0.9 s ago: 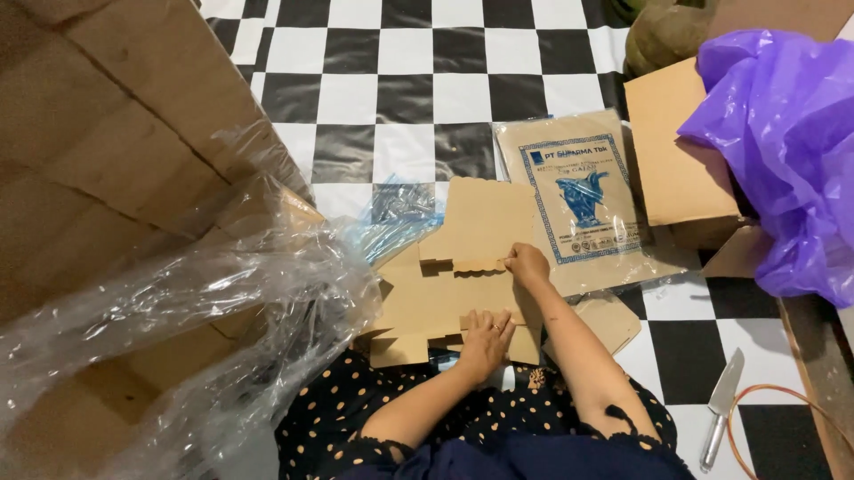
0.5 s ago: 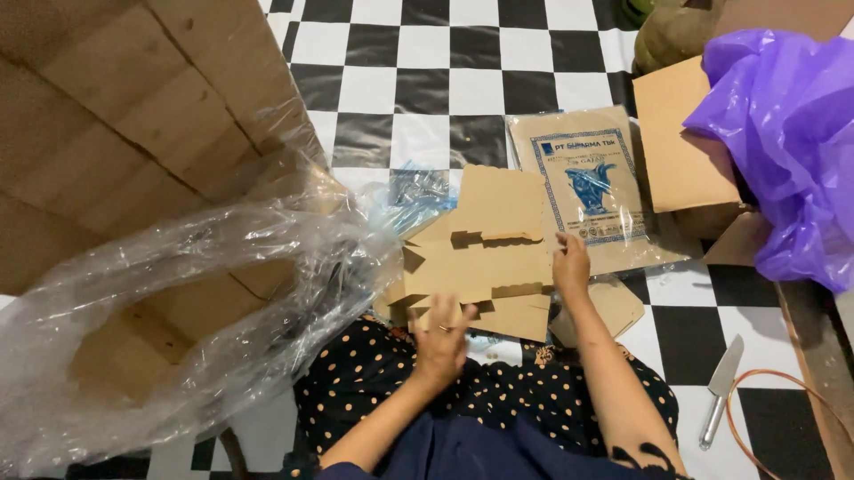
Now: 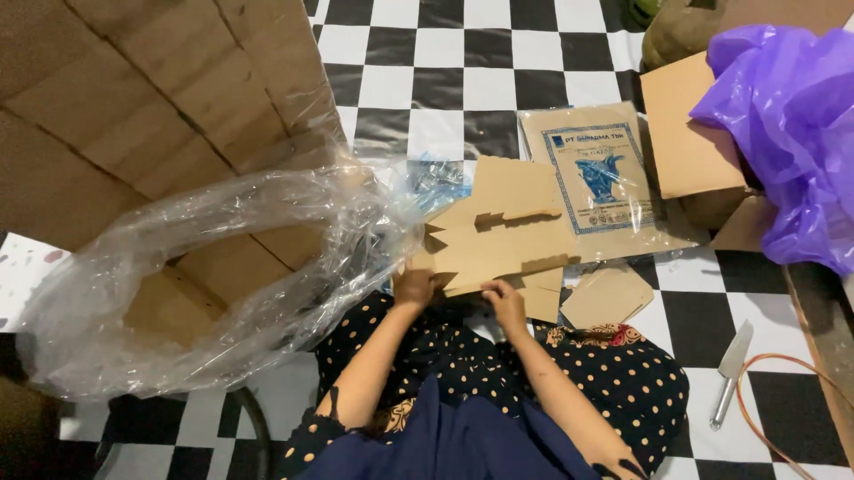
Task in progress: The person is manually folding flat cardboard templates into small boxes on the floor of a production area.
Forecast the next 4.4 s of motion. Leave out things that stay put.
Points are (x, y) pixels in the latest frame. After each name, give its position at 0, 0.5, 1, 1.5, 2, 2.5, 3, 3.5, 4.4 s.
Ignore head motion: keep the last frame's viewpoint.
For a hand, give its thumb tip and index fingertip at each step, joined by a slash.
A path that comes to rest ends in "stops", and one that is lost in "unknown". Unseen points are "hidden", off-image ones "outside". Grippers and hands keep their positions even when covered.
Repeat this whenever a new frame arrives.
die-cut brown cardboard box template: (499, 249) (506, 238) (492, 234) (492, 231) (492, 231) stops
left hand: (435, 282)/(435, 277) (465, 281)/(465, 280) (493, 288)/(487, 292) (495, 290)/(494, 285) (491, 292)/(490, 292) (493, 293)/(488, 291) (492, 290)/(491, 289) (502, 303)/(499, 296) (491, 297)/(495, 290)
right hand: (483, 293)/(481, 285) (513, 288)/(516, 275) (512, 297)/(518, 283) (499, 292)/(514, 282) (493, 292)/(510, 285) (493, 292)/(509, 284) (490, 295)/(506, 283) (499, 299)/(511, 288) (497, 299)/(509, 284)

